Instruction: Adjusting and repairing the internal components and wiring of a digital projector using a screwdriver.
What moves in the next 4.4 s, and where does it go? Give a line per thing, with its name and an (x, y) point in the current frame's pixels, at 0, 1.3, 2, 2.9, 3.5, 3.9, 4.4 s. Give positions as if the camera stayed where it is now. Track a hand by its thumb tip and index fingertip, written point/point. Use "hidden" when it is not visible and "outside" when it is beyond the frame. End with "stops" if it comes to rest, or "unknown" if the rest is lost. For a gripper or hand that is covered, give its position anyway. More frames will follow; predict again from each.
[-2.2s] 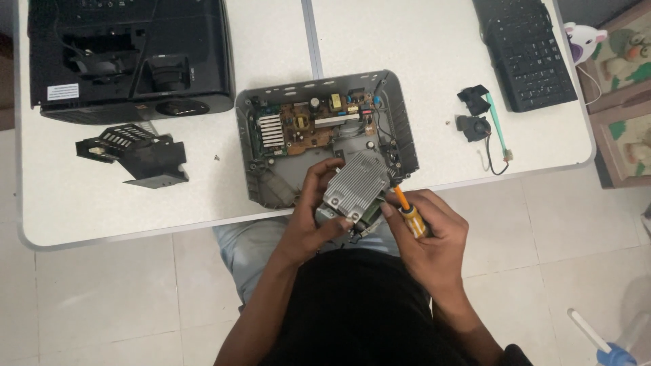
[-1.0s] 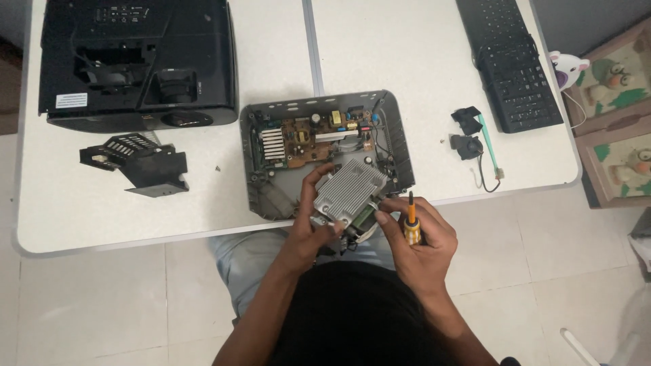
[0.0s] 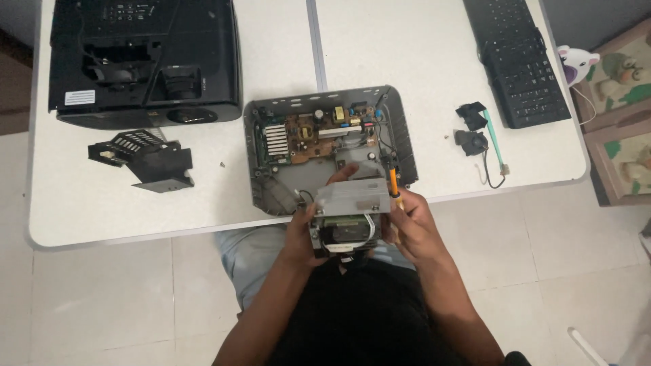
orange and yellow screwdriver: (396, 193) (380, 209) (371, 201) (412, 202) (415, 204) (414, 202) (425, 210)
projector optical engine with finned heatsink: (349, 216) (312, 219) (323, 222) (337, 213) (333, 215) (335, 215) (342, 207)
left hand: (340, 190)/(368, 156) (330, 168)/(344, 206) (306, 171)/(350, 178) (295, 194)/(362, 162) (281, 205)/(344, 165) (286, 207)/(341, 167) (310, 203)/(325, 162)
right hand: (386, 204)/(370, 201) (347, 218)/(343, 198) (349, 213)/(345, 212) (387, 202)/(385, 208) (390, 206)/(387, 208) (390, 205)/(386, 205) (383, 219)/(395, 194)

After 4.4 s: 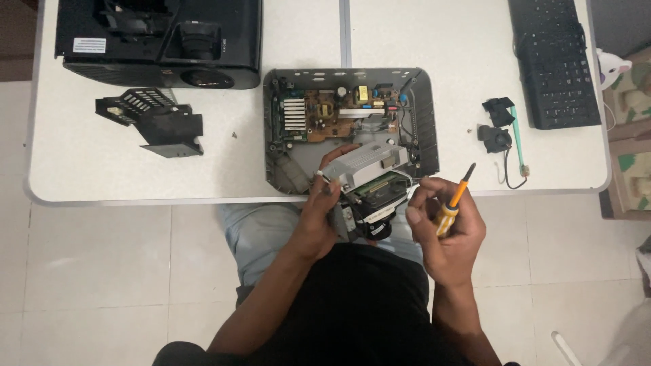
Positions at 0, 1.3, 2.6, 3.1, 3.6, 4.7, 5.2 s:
orange and yellow screwdriver: (454, 203) (451, 206) (442, 241) (447, 230) (448, 230) (444, 224) (440, 216)
projector optical engine with finned heatsink: (366, 191) (366, 183) (362, 180) (374, 185) (379, 191) stops
left hand: (337, 184)/(353, 142) (361, 179)/(337, 142) (325, 173)/(350, 150) (341, 186)/(352, 140) (339, 183)/(362, 145) (338, 190)/(362, 148) (352, 199)/(358, 151)
right hand: (407, 209)/(422, 184) (404, 206)/(428, 178) (398, 226)/(408, 224) (397, 216)/(410, 221) (401, 209)/(416, 216) (408, 197)/(418, 208) (407, 196)/(414, 208)

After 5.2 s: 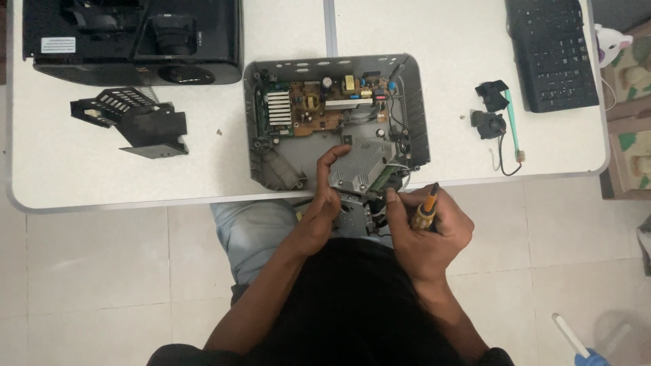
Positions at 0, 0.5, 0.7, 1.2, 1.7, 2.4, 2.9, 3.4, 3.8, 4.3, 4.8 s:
orange and yellow screwdriver: (426, 208) (408, 208) (399, 211) (388, 202) (440, 183) (404, 233) (397, 152) (373, 136) (374, 134) (366, 138) (367, 139)
projector optical engine with finned heatsink: (364, 188) (361, 188) (359, 189) (362, 193) (359, 187) (383, 217) (381, 157) (372, 148) stops
left hand: (334, 195)/(341, 144) (332, 185)/(338, 142) (330, 172)/(340, 143) (330, 164)/(357, 155) (321, 160)/(358, 145) (363, 193)/(372, 188) (356, 211)/(364, 206) (356, 214)/(359, 209) stops
right hand: (392, 189)/(400, 201) (378, 197)/(382, 197) (379, 196)/(378, 192) (384, 198)/(374, 191) (411, 175)/(412, 177) (376, 255)/(393, 185) (398, 199)/(381, 125) (379, 180)/(365, 118) (383, 177)/(372, 118) (376, 179)/(365, 122) (374, 180)/(363, 125)

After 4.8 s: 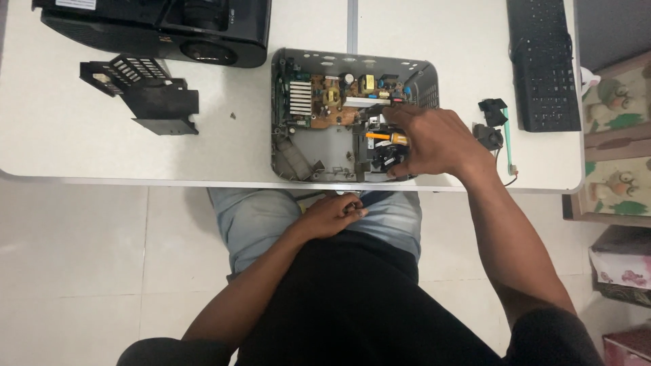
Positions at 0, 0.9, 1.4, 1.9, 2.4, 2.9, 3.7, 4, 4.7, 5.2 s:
orange and yellow screwdriver: (388, 137) (387, 137) (386, 140) (392, 134) (394, 133) (410, 124) (442, 123) (430, 133) (434, 145) (435, 147)
projector optical engine with finned heatsink: (388, 145) (385, 145) (385, 145) (387, 145) (385, 146) (389, 143) (374, 134) (378, 130) (370, 136) (378, 138)
left hand: (362, 214)/(361, 208) (361, 213)/(360, 208) (363, 214)/(360, 208) (364, 214)/(361, 208) (364, 213)/(360, 208) (364, 212)/(359, 207) (386, 167)/(366, 103) (390, 152)/(380, 87) (386, 160)/(390, 96) (391, 155)/(395, 103)
right hand: (392, 177)/(385, 123) (394, 175)/(387, 117) (391, 177)/(383, 118) (386, 181)/(381, 116) (389, 178)/(380, 114) (405, 157)/(396, 116) (415, 129)/(425, 114) (410, 132)/(417, 124) (421, 137)/(423, 132) (426, 146)/(428, 139)

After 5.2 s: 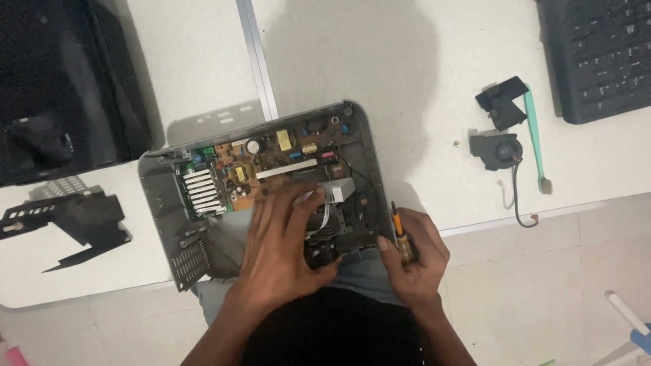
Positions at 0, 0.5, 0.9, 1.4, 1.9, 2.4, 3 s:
orange and yellow screwdriver: (401, 234) (398, 240) (398, 242) (399, 245) (396, 242) (367, 302) (322, 243)
projector optical engine with finned heatsink: (325, 218) (325, 221) (325, 221) (332, 221) (334, 211) (334, 211) (343, 210)
left hand: (334, 259)/(322, 192) (334, 261)/(336, 192) (338, 269)/(335, 195) (326, 268)/(327, 190) (274, 288)/(237, 214) (284, 347)/(273, 319) (314, 282)/(299, 252)
right hand: (385, 237)/(391, 217) (380, 243)/(389, 224) (377, 246)/(388, 227) (375, 247)/(386, 231) (375, 244)/(380, 236) (314, 304)/(343, 254) (327, 281)/(296, 220)

